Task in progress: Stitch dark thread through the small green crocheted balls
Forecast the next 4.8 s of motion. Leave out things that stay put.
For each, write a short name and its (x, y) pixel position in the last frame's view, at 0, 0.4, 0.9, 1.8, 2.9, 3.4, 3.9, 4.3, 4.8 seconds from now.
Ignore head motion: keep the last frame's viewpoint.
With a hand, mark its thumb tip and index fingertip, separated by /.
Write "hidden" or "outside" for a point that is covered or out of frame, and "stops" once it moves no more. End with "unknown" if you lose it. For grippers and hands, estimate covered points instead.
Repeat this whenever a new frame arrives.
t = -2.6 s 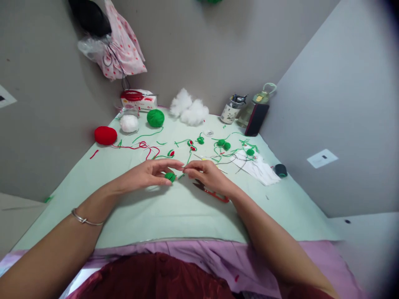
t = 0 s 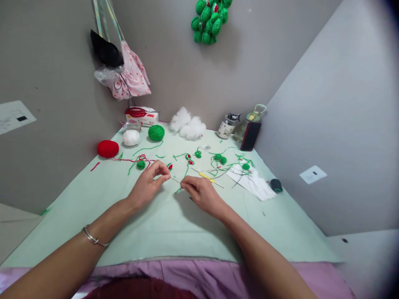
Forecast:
dark thread: (176, 180) (180, 180) (180, 186) (178, 182) (200, 177) (181, 182) (177, 182) (181, 184) (179, 186)
left hand: (172, 175)/(168, 175) (177, 178)/(174, 185) (177, 186)/(180, 190) (175, 178)/(166, 178) (164, 168)/(161, 166) (177, 181)/(177, 184) (179, 179)/(178, 182) (180, 186)/(179, 189) (181, 187)/(173, 188)
right hand: (185, 184)/(185, 192) (184, 181)/(184, 188) (181, 187)/(183, 195) (183, 185)/(182, 192) (236, 168)/(233, 165) (183, 183)/(184, 189) (179, 187)/(176, 193) (184, 184)/(183, 190) (181, 186)/(181, 194)

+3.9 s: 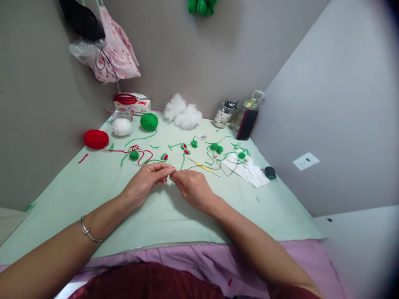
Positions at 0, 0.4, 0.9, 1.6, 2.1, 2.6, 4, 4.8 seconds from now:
small green crocheted ball: (242, 155) (242, 155) (242, 155) (242, 155) (242, 155) (242, 155) (200, 151) (172, 160)
dark thread: (173, 172) (177, 174) (175, 175) (172, 147) (178, 140) (211, 165) (197, 181) (197, 181)
left hand: (174, 168)/(173, 172) (175, 175)/(175, 179) (177, 177)/(169, 178) (125, 141)/(119, 137) (111, 137)/(106, 132) (153, 167)/(153, 165) (180, 170)/(180, 170) (170, 155)/(173, 159)
right hand: (175, 177)/(172, 183) (179, 173)/(179, 180) (177, 176)/(177, 184) (222, 157)/(220, 162) (252, 149)/(252, 151) (270, 144)/(275, 149) (205, 153)/(210, 154) (180, 171)/(180, 174)

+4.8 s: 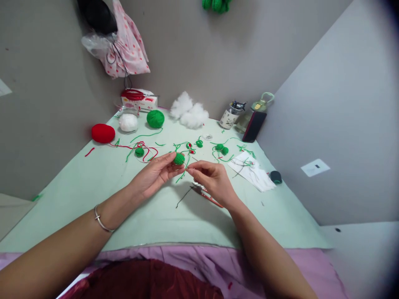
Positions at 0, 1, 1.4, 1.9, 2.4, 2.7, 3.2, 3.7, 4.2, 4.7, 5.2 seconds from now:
small green crocheted ball: (179, 159) (183, 161) (183, 161) (184, 165) (184, 166) (185, 169) (179, 174) (177, 173) (172, 163) (157, 146) (168, 152)
dark thread: (185, 194) (185, 195) (184, 195) (184, 195) (184, 196) (184, 195) (185, 195) (185, 195) (211, 159) (212, 163) (184, 174)
sewing needle: (186, 169) (188, 168) (187, 167) (189, 171) (187, 173) (189, 174) (184, 172) (181, 170) (180, 165) (178, 160) (177, 154)
left hand: (177, 153)/(180, 158) (158, 147)/(161, 143) (182, 159)/(179, 158) (186, 170)/(181, 165) (187, 170)/(180, 165) (187, 173)/(181, 168) (182, 179)/(181, 174) (181, 178)/(177, 175) (173, 167)/(173, 163) (160, 147)/(158, 146) (171, 151)/(169, 150)
right hand: (187, 171)/(187, 174) (187, 169)/(189, 173) (188, 169)/(187, 171) (189, 170)/(191, 174) (190, 174)/(185, 161) (192, 175)/(185, 159) (194, 170)/(191, 172) (182, 173)/(181, 176) (255, 134)/(261, 141) (263, 138)/(265, 140) (181, 159)/(176, 166)

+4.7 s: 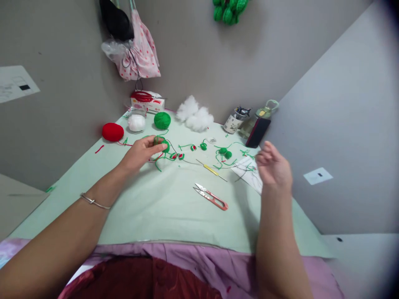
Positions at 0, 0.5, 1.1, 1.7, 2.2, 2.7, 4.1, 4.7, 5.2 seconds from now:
small green crocheted ball: (164, 146) (175, 152) (178, 155) (184, 162) (186, 165) (182, 158) stops
dark thread: (215, 165) (189, 174) (201, 165) (191, 171) (197, 169) (188, 167) (182, 174) stops
sewing needle: (183, 161) (182, 155) (239, 137) (191, 161) (199, 155) (188, 165) (185, 167) stops
left hand: (167, 147)/(164, 146) (178, 152)/(175, 151) (181, 158)/(180, 149) (185, 160)/(186, 155) (188, 172)/(188, 162) (184, 164)/(181, 155) (184, 164)/(184, 157) (184, 162)/(182, 158) (185, 165)/(179, 160)
right hand: (266, 144)/(268, 145) (187, 160)/(180, 167) (249, 140)/(240, 140) (190, 166)/(185, 178) (197, 161)/(191, 170) (191, 171)/(183, 173) (186, 172)/(184, 176) stops

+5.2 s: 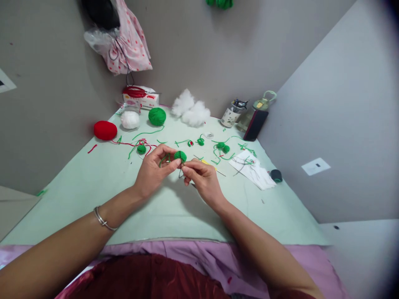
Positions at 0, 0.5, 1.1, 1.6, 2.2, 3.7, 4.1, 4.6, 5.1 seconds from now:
small green crocheted ball: (180, 157) (181, 158) (180, 157) (180, 160) (182, 165) (161, 140) (179, 156) (182, 162) (184, 156)
dark thread: (180, 173) (181, 174) (181, 174) (180, 177) (206, 160) (192, 155) (184, 172) (186, 177) (187, 178)
sewing needle: (182, 164) (183, 165) (183, 165) (184, 162) hidden hidden hidden (194, 153) (188, 165)
small crocheted watermelon slice: hidden hidden hidden hidden (202, 173) (228, 163) stops
left hand: (181, 161)/(176, 157) (181, 162)/(175, 159) (182, 160)/(175, 158) (181, 165)/(180, 157) (182, 171)/(187, 163) (163, 145)/(159, 135) (179, 163)/(181, 151) (180, 168)/(188, 160) (183, 158)/(185, 152)
right hand: (182, 168)/(180, 172) (182, 167)/(180, 173) (183, 167)/(180, 173) (186, 163)/(189, 162) (250, 126)/(247, 135) (226, 150)/(222, 149) (197, 154)/(192, 157) (195, 157)/(191, 164) (191, 169)/(183, 176)

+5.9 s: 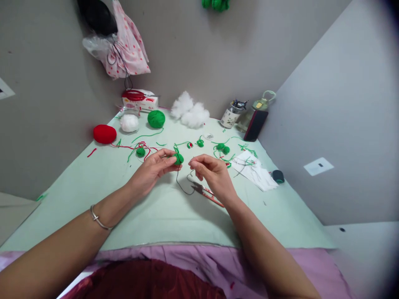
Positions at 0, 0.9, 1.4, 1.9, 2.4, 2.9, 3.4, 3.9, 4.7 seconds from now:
small green crocheted ball: (178, 159) (178, 159) (180, 160) (179, 159) (179, 159) (179, 160) (179, 160) (179, 163) (179, 167)
dark thread: (182, 189) (182, 191) (181, 191) (181, 190) (181, 191) (181, 191) (182, 191) (181, 190) (209, 160)
left hand: (179, 157)/(176, 156) (179, 160)/(178, 154) (179, 161)/(180, 156) (179, 160)/(179, 154) (179, 161)/(179, 154) (180, 162)/(178, 156) (181, 162)/(178, 156) (182, 165)/(181, 158) (184, 171)/(182, 164)
right hand: (193, 161)/(192, 166) (189, 169)/(187, 173) (188, 168)/(186, 171) (190, 169)/(187, 172) (190, 169)/(187, 173) (186, 169)/(184, 172) (186, 168)/(187, 171) (198, 164)/(193, 160) (270, 123)/(269, 131)

